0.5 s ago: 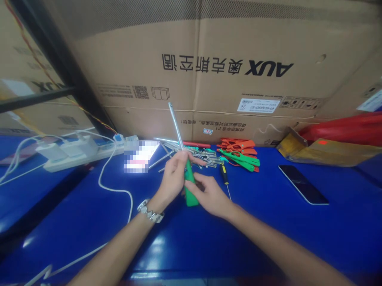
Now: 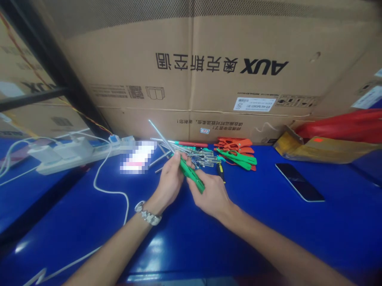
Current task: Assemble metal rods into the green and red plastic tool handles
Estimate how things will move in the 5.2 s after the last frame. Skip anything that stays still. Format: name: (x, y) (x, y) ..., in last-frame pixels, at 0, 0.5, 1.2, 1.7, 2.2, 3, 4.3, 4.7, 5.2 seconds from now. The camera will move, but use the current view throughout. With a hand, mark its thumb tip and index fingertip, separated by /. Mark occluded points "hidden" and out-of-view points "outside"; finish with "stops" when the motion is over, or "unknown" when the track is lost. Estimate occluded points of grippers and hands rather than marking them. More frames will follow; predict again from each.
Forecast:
green plastic tool handle: (192, 176) (196, 172) (188, 184) (186, 167) (191, 177) (188, 179) (188, 191) (185, 194) (189, 173)
silver metal rod: (162, 137) (174, 134) (176, 130) (218, 144) (225, 160) (222, 158) (178, 138) (165, 135) (219, 147)
left hand: (182, 151)/(187, 160) (195, 162)/(200, 159) (195, 159)/(196, 172) (195, 167)/(194, 170) (198, 179)/(191, 182) (196, 179)/(197, 181) (190, 153)/(195, 162) (186, 154)/(183, 166) (197, 173)/(192, 180)
right hand: (189, 180)/(190, 181) (192, 172)/(186, 174) (185, 176)/(180, 183) (197, 170)/(199, 173) (202, 166)/(203, 170) (200, 163)/(204, 170) (182, 185)/(188, 197) (179, 186)/(186, 199) (205, 163)/(201, 160)

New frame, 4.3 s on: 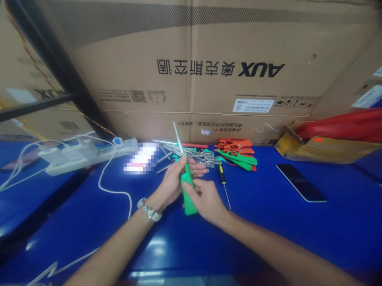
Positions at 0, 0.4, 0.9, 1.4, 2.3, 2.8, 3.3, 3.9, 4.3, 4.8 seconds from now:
green plastic tool handle: (188, 191) (185, 193) (190, 173) (189, 175) (190, 177) (185, 170) (189, 174) (173, 192) (153, 192) (160, 179)
silver metal rod: (178, 140) (166, 137) (218, 148) (218, 153) (215, 164) (206, 143) (158, 135) (151, 136) (167, 135) (180, 140)
left hand: (190, 154)/(195, 163) (186, 155)/(183, 166) (197, 173)/(193, 180) (195, 175)/(192, 179) (191, 179)/(188, 181) (193, 169)/(188, 175) (178, 149)/(185, 158) (164, 147)/(166, 167) (170, 151)/(165, 172) (176, 157)/(168, 175)
right hand: (182, 185)/(188, 197) (180, 186)/(187, 199) (204, 163)/(201, 161) (200, 164)/(199, 163) (196, 169)/(198, 170) (192, 177)/(194, 167) (186, 183)/(190, 190) (174, 209)/(176, 199) (182, 165)/(182, 163) (180, 148)/(181, 150)

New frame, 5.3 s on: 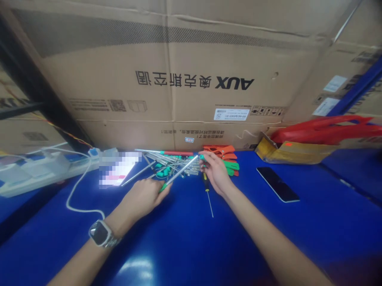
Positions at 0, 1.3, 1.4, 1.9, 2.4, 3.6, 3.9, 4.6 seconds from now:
silver metal rod: (182, 169) (180, 175) stops
small teal plastic cap: (202, 157) (195, 162) hidden hidden hidden hidden (197, 164) hidden
right hand: (203, 154)/(201, 154) (194, 159)/(197, 162) (193, 159)/(197, 163) (192, 162)/(198, 166) (193, 165)/(197, 167) (193, 158)/(204, 171) (196, 152)/(203, 170) (192, 154)/(205, 168)

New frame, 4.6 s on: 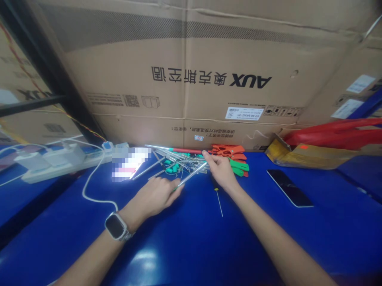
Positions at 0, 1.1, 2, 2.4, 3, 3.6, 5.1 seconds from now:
right hand: (204, 151)/(216, 167) (203, 154)/(197, 156) (201, 155)/(198, 160) (207, 151)/(218, 167) (202, 156)/(216, 171) (207, 164)/(217, 170) (199, 153)/(216, 166)

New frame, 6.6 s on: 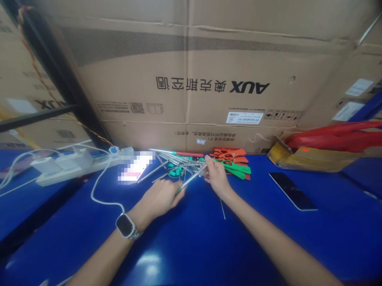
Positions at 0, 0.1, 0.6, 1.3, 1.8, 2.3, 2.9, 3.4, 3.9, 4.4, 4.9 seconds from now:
green plastic tool handle: (178, 191) (179, 191) (178, 204) (202, 203) (193, 192) (190, 189) (196, 187) (191, 191) (178, 188) (189, 178) (189, 177)
silver metal rod: (193, 176) (195, 175) (174, 147) (180, 153) (168, 150) (165, 152) (168, 148) (170, 146) (203, 150) (210, 152) (208, 153)
small teal plastic cap: hidden hidden (172, 125) (174, 138) (160, 137) (157, 141) (156, 133) (162, 130) (213, 132) (223, 137) (220, 138)
left hand: (185, 188)/(177, 196) (187, 188)/(179, 197) (183, 158)/(181, 180) (193, 163)/(202, 170) (182, 156)/(186, 168) (177, 155)/(182, 168) (189, 167)/(193, 168) (184, 162)/(185, 168) (198, 179)/(196, 180) stops
right hand: (205, 154)/(209, 170) (208, 152)/(210, 169) (174, 190)/(180, 169) (188, 175)/(188, 181) (186, 180)/(186, 194) (188, 180)/(189, 196) (195, 179)/(202, 195) (189, 174)/(189, 201) (192, 162)/(193, 167) (197, 157)/(197, 166) (195, 160)/(193, 167)

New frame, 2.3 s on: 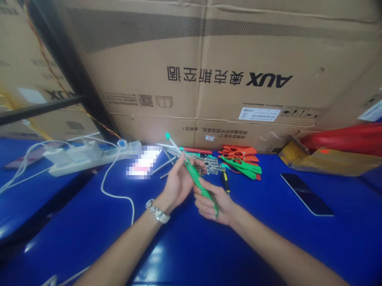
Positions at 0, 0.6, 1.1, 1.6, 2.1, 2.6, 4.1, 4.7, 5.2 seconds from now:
green plastic tool handle: (202, 188) (208, 186) (201, 189) (189, 186) (199, 176) (199, 174) (182, 192) (192, 181) (192, 184)
silver metal rod: (176, 148) (179, 143) (181, 141) (216, 147) (223, 150) (220, 150) (221, 152) (223, 155) (220, 169)
small teal plastic cap: (168, 136) (166, 127) (173, 125) (227, 128) (238, 134) (235, 135) (237, 133) (240, 138) (236, 159)
left hand: (188, 152)/(193, 165) (201, 165)/(204, 166) (196, 159)/(196, 165) (210, 177)/(207, 178) (207, 180)/(206, 183) (206, 177)/(205, 180) (207, 182)/(204, 184) (202, 182)/(204, 175) (199, 185)/(200, 186)
right hand: (199, 178)/(200, 194) (207, 177)/(214, 195) (199, 172)/(199, 199) (205, 159)/(204, 165) (210, 155)/(208, 164) (207, 157)/(204, 165) (208, 155)/(213, 159) (210, 155)/(214, 159) (208, 165)/(212, 170)

